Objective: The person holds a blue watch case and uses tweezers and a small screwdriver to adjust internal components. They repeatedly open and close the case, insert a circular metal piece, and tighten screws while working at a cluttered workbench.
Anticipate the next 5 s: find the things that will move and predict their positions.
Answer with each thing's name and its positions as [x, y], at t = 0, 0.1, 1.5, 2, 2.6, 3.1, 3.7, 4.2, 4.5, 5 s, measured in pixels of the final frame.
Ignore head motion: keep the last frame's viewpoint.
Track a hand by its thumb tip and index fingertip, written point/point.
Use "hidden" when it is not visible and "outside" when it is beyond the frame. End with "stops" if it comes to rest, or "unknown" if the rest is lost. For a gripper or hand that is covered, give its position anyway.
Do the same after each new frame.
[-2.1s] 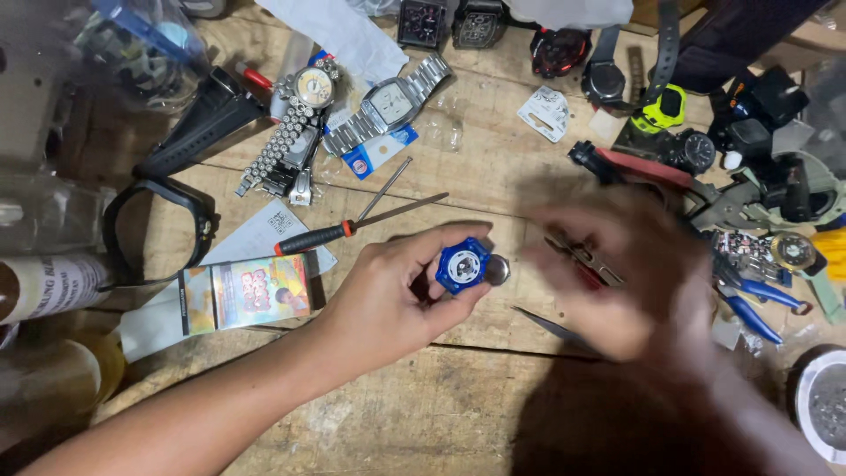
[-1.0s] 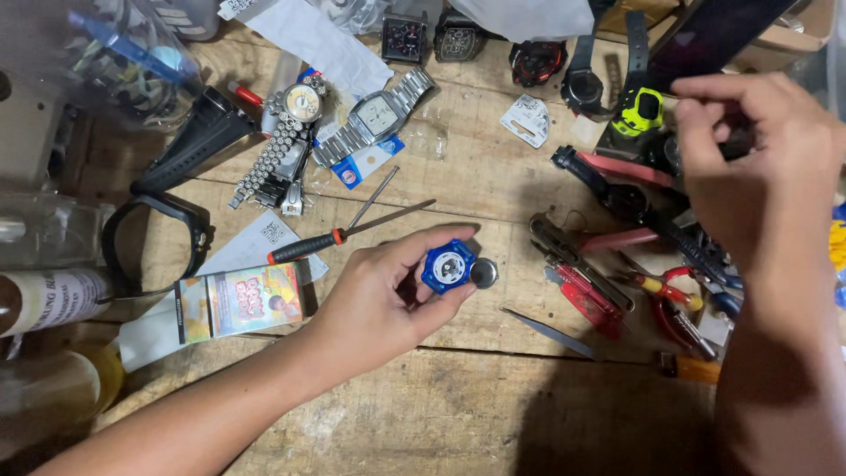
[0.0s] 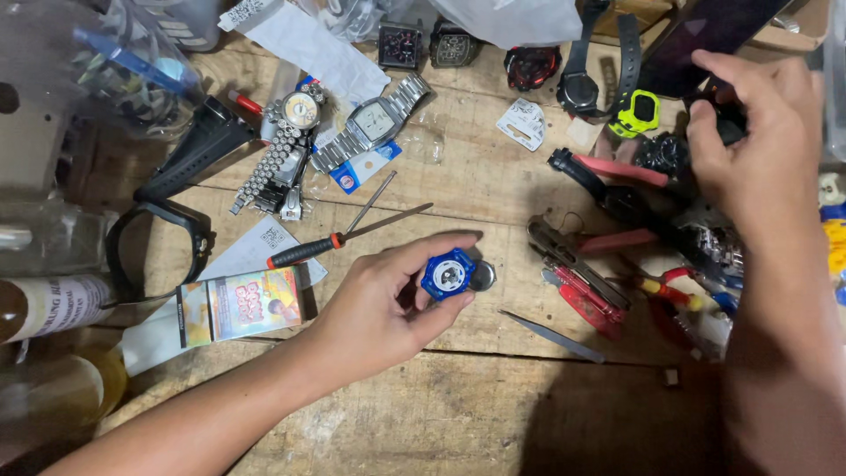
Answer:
blue watch case: [448, 275] [447, 275] [445, 293] [454, 292] [460, 288] [458, 285] [458, 282] [464, 283] [464, 282] [467, 273]
left hand: [466, 299]/[476, 242] [467, 298]/[475, 241] [462, 313]/[477, 262] [468, 321]/[485, 269] [459, 299]/[483, 235] [456, 299]/[472, 215] [461, 296]/[478, 234] [456, 295]/[476, 230] [459, 289]/[478, 223] [462, 288]/[475, 264]
right hand: [707, 101]/[701, 55] [699, 103]/[692, 57] [457, 311]/[438, 268] [472, 310]/[450, 277] [469, 301]/[476, 271] [468, 301]/[466, 270] [468, 300]/[470, 269] [473, 299]/[469, 267] [475, 300]/[470, 268] [474, 289]/[478, 260]

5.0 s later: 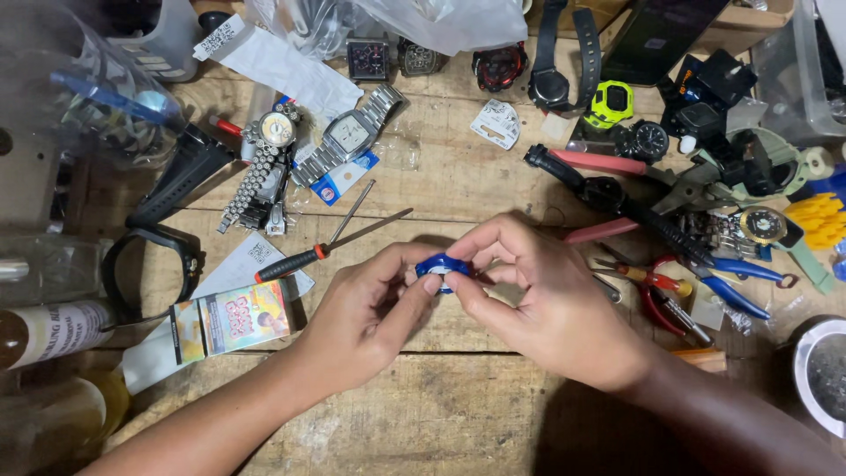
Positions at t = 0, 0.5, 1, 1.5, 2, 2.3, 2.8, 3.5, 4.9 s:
left hand: [438, 286]/[451, 262] [436, 286]/[457, 252] [442, 289]/[457, 260] [443, 288]/[457, 252] [442, 290]/[454, 261] [439, 285]/[453, 247] [438, 280]/[447, 244] [433, 276]/[442, 247] [442, 295]/[446, 230]
right hand: [451, 286]/[454, 258] [451, 285]/[447, 249] [453, 285]/[448, 255] [448, 286]/[446, 256] [452, 289]/[446, 257] [451, 287]/[446, 255] [450, 283]/[456, 253] [448, 276]/[447, 246] [456, 258]/[455, 251]

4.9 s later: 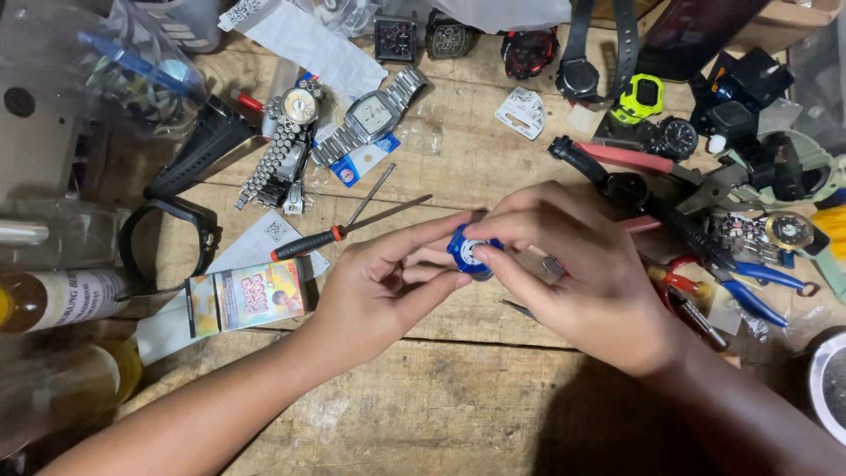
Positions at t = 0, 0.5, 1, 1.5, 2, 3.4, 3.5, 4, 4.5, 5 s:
blue watch case: [473, 251] [477, 253] [472, 253] [459, 251] [457, 255] [463, 252] [464, 252] [461, 248] [461, 253] [442, 236]
left hand: [462, 283]/[470, 217] [466, 285]/[475, 223] [463, 285]/[473, 226] [453, 264]/[461, 234] [451, 263]/[458, 240] [451, 266]/[452, 245] [451, 266]/[453, 243] [459, 269]/[455, 233] [458, 270]/[454, 237] [442, 245]/[436, 218]
right hand: [482, 246]/[482, 238] [486, 255]/[497, 243] [481, 258]/[489, 242] [468, 263]/[473, 228] [470, 263]/[473, 240] [469, 263]/[466, 235] [470, 263]/[466, 234] [471, 263]/[465, 229] [473, 272]/[470, 238] [709, 80]/[694, 44]

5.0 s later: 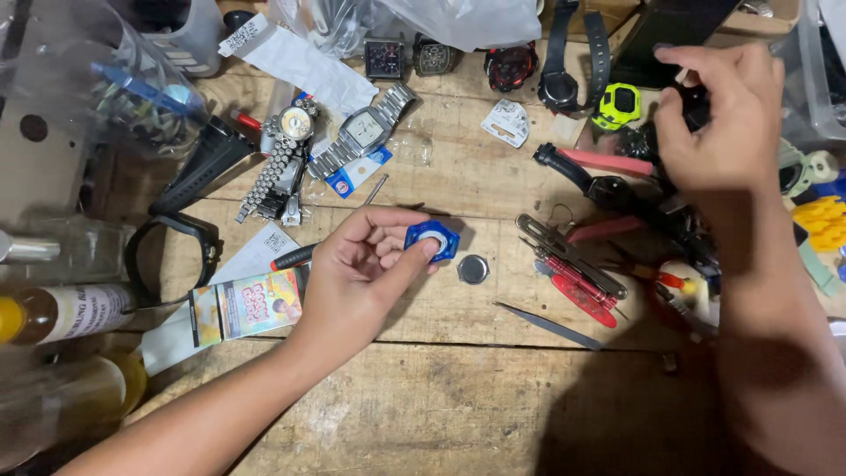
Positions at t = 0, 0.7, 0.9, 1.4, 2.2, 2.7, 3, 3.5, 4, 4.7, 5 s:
blue watch case: [432, 242] [430, 243] [430, 244] [431, 248] [455, 273] [459, 276] [464, 276] [464, 277] [458, 272] stops
left hand: [432, 250]/[426, 225] [430, 251]/[424, 221] [432, 253]/[431, 209] [439, 262]/[442, 221] [455, 288]/[465, 249] [455, 291]/[467, 250] [455, 288]/[467, 252] [455, 288]/[462, 271] [452, 282]/[454, 265] [450, 281]/[448, 276] [449, 281]/[447, 270]
right hand: [678, 87]/[661, 55] [703, 79]/[712, 12] [705, 84]/[689, 45] [691, 89]/[666, 83] [473, 295]/[477, 267] [471, 296]/[483, 276] [477, 292]/[482, 273] [477, 296]/[483, 271] [469, 289]/[471, 261] stops

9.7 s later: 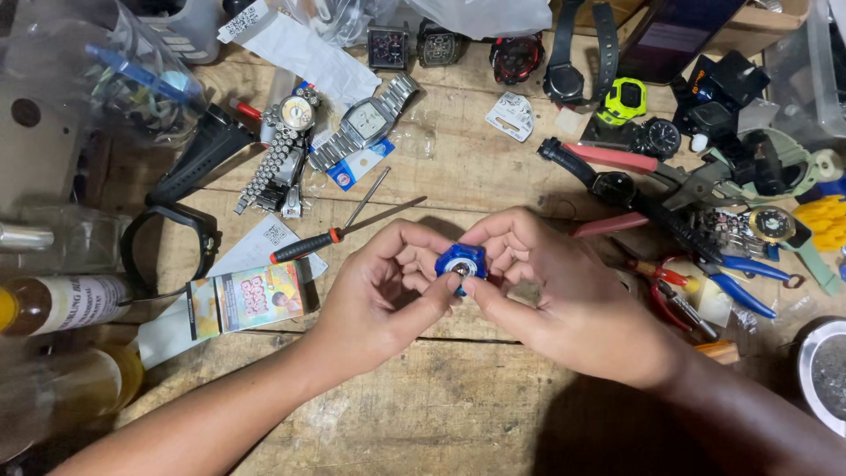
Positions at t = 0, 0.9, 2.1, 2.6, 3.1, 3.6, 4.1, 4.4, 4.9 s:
blue watch case: [461, 266] [460, 269] [450, 265] [450, 265] [450, 257] [446, 242] [440, 238] [436, 237] [446, 254]
left hand: [456, 287]/[450, 259] [457, 290]/[452, 257] [453, 280]/[443, 255] [453, 280]/[444, 255] [450, 274]/[450, 237] [446, 261]/[448, 224] [453, 273]/[445, 215] [452, 268]/[430, 218] [460, 282]/[434, 240]
right hand: [469, 292]/[468, 247] [473, 290]/[470, 250] [705, 77]/[699, 33] [733, 61]/outside [602, 148]/[591, 133] [522, 267]/[513, 255] [464, 289]/[470, 259] [485, 248]/[480, 252] [479, 258]/[477, 243]

